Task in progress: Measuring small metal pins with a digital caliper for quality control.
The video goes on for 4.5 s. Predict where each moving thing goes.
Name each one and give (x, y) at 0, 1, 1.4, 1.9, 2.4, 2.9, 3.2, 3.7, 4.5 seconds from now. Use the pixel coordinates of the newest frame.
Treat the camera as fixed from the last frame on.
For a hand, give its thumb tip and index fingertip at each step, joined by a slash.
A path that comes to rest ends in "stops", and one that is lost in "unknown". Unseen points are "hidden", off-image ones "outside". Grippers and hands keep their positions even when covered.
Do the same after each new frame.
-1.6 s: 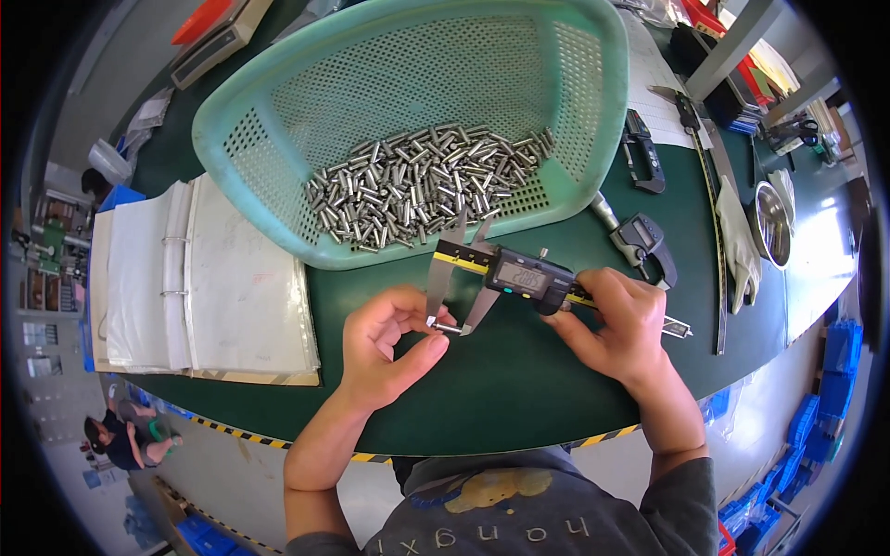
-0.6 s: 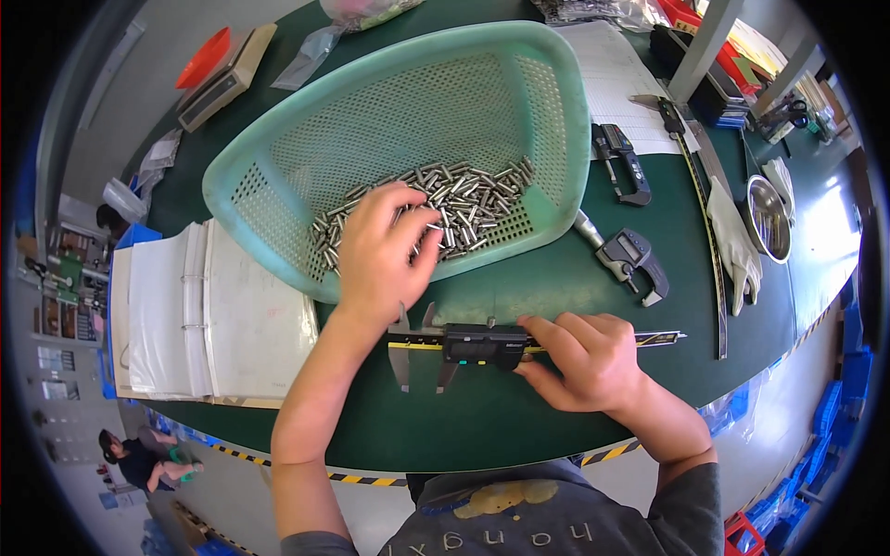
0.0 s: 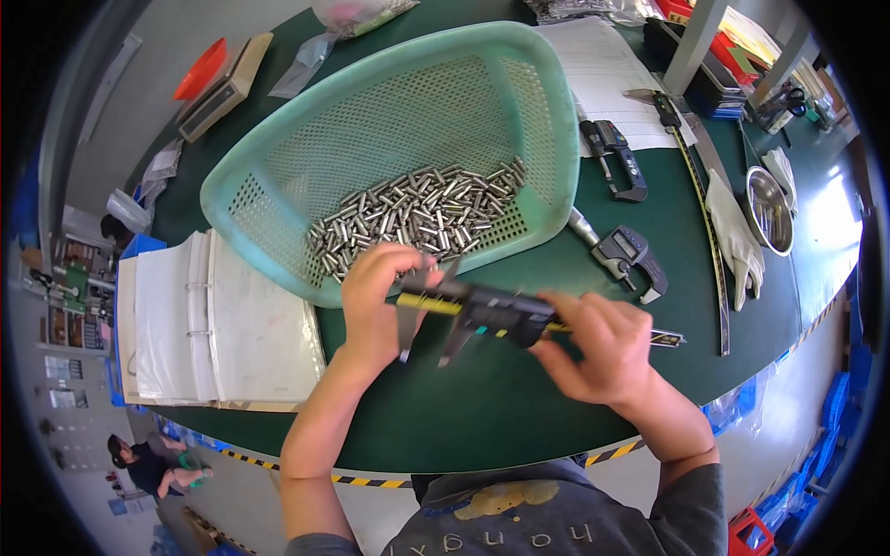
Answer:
digital caliper with black and yellow scale: (512, 316) (526, 299) (520, 300) (514, 302) (519, 299) (523, 295) (527, 296) (522, 301) (490, 334)
left hand: (439, 279)/(428, 267) (430, 349)/(427, 331) (430, 357)/(425, 335) (431, 356)/(425, 343) (430, 358)/(426, 347) (435, 359)/(429, 345) (434, 357)/(431, 342) (438, 366)/(429, 341) (397, 222)/(396, 208)
right hand: (538, 342)/(548, 297) (542, 329)/(560, 296) (536, 334)/(564, 308) (533, 333)/(554, 302) (529, 335)/(561, 305) (536, 331)/(554, 295) (537, 331)/(557, 295) (530, 339)/(566, 310) (522, 358)/(532, 314)

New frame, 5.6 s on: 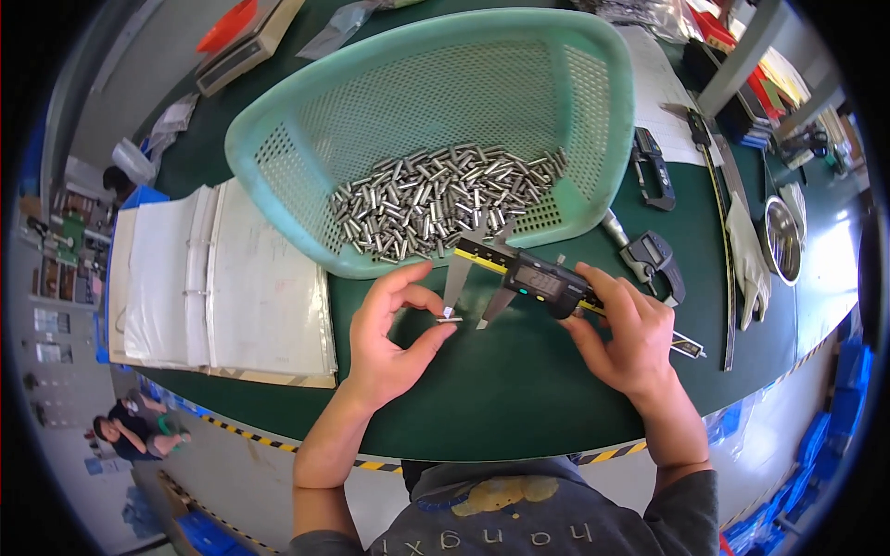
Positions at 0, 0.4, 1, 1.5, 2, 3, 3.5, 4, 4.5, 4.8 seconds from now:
digital caliper with black and yellow scale: (553, 286) (546, 298) (554, 297) (544, 301) (538, 296) (548, 296) (534, 306) (530, 302) (517, 320) (515, 327)
small steel pin: (449, 320) (460, 337) (466, 342) (462, 344) (463, 341) (466, 341) (456, 351) (454, 347) hidden hidden
left hand: (447, 327)/(429, 269) (463, 347)/(432, 264) (460, 349)/(440, 273) (459, 355)/(457, 331) (456, 351)/(456, 332) (458, 351)/(459, 330) (451, 361)/(443, 337) (448, 354)/(443, 339) (412, 177)/(412, 165) (483, 209)/(490, 197)
right hand: (564, 321)/(583, 266) (561, 329)/(573, 280) (561, 332)/(588, 305) (554, 333)/(584, 310) (552, 332)/(575, 297) (559, 329)/(581, 300) (550, 337)/(579, 310) (550, 335)/(572, 302) (544, 348)/(562, 307) (542, 353)/(558, 313)

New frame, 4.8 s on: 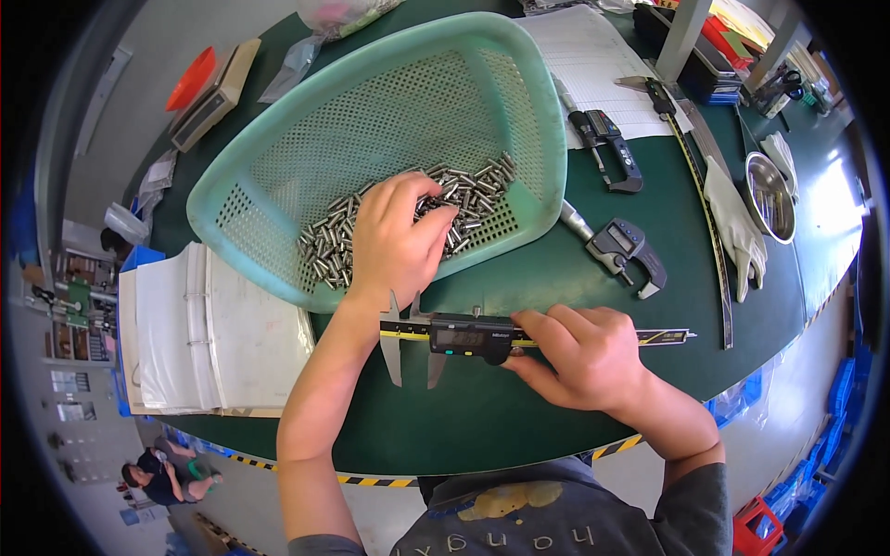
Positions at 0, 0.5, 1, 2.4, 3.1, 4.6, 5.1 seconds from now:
digital caliper with black and yellow scale: (484, 338) (479, 339) (478, 335) (534, 291) (529, 295) stops
left hand: (441, 226)/(445, 214) (452, 237)/(457, 218) (455, 228)/(457, 220) (432, 353)/(414, 316) (428, 359)/(410, 337) (435, 366)/(432, 347) (435, 368)/(432, 350)
right hand: (517, 360)/(525, 318) (508, 360)/(522, 327) (512, 360)/(520, 321) (545, 325)/(557, 286) (537, 332)/(559, 302) (539, 332)/(554, 297) (540, 333)/(562, 304)

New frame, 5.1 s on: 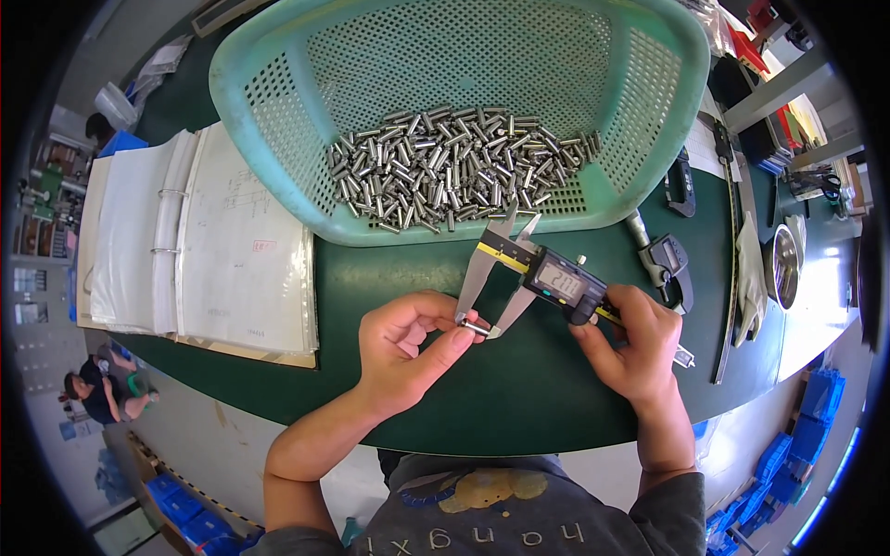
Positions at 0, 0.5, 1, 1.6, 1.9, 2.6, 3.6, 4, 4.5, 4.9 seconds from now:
digital caliper with black and yellow scale: (572, 286) (561, 290) (558, 287) (535, 299) (533, 306) (522, 320) (570, 281) (573, 279) (564, 286) (555, 290)
left hand: (464, 338)/(465, 316) (463, 341)/(458, 310) (464, 329)/(455, 319) (386, 158)/(375, 145) (446, 164)/(449, 152) (496, 215)/(501, 213) (470, 322)/(448, 247) (470, 321)/(449, 252) (464, 328)/(451, 268) (456, 335)/(456, 313)
right hand: (574, 323)/(603, 300) (565, 326)/(600, 306) (567, 324)/(596, 298) (558, 329)/(580, 298) (557, 339)/(580, 302) (547, 348)/(573, 308) (578, 316)/(600, 277) (579, 316)/(603, 281) (570, 320)/(602, 298) (565, 325)/(598, 303)

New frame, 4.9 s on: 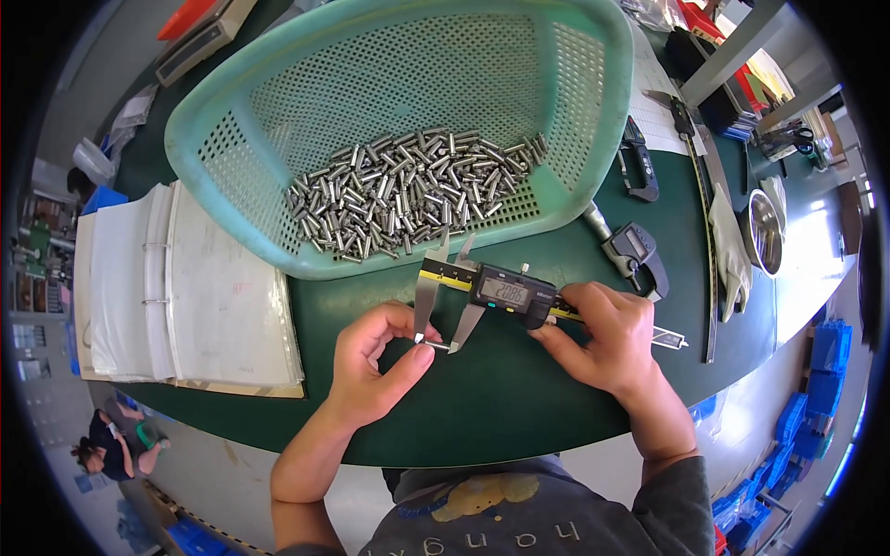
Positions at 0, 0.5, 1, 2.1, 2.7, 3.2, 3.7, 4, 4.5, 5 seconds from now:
digital caliper with black and yellow scale: (521, 296) (525, 285) (502, 324) (542, 276) (540, 282) (538, 289) (529, 294) (527, 293) (523, 284) (522, 287)
small steel pin: hidden hidden hidden (436, 320) (442, 330) (442, 342) (439, 345) (441, 346) hidden hidden
left hand: (428, 353)/(426, 332) (434, 343)/(427, 327) (394, 200)/(392, 178) (431, 331)/(416, 295) (436, 343)/(413, 298) (432, 353)/(409, 310) (436, 363)/(431, 333) (439, 354)/(432, 334) (370, 213)/(349, 164) (377, 320)/(352, 255)
right hand: (537, 329)/(567, 303) (541, 320)/(562, 285) (530, 352)/(548, 304) (554, 310)/(576, 272) (550, 320)/(573, 287) (543, 328)/(576, 298) (538, 334)/(574, 302) (535, 332)/(566, 299) (538, 321)/(560, 284) (538, 321)/(556, 283)

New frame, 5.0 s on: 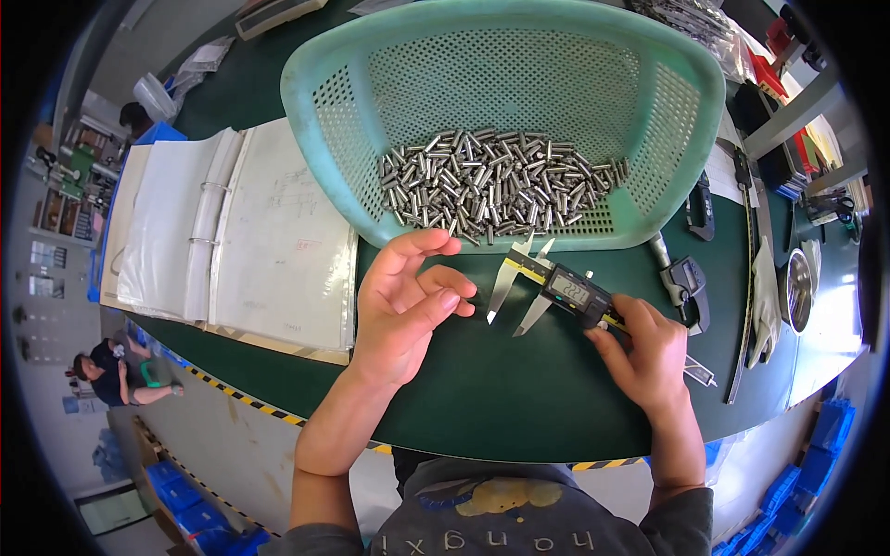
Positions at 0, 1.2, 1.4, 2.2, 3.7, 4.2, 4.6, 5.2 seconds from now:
digital caliper with black and yellow scale: (581, 297) (586, 297) (584, 295) (579, 307) (572, 313) (562, 316) (548, 319) (544, 321)
left hand: (450, 301)/(438, 234) (442, 290)/(442, 253) (425, 270)/(433, 256) (386, 279)/(384, 300) (376, 243)/(384, 315) (364, 256)/(392, 345) (507, 251)/(513, 242) (510, 234)/(517, 226)
right hand: (589, 332)/(612, 300) (593, 332)/(616, 302) (591, 330)/(614, 301) (590, 338)/(611, 309) (583, 342)/(601, 313) (576, 344)/(596, 314) (564, 349)/(582, 315) (560, 349)/(585, 326)

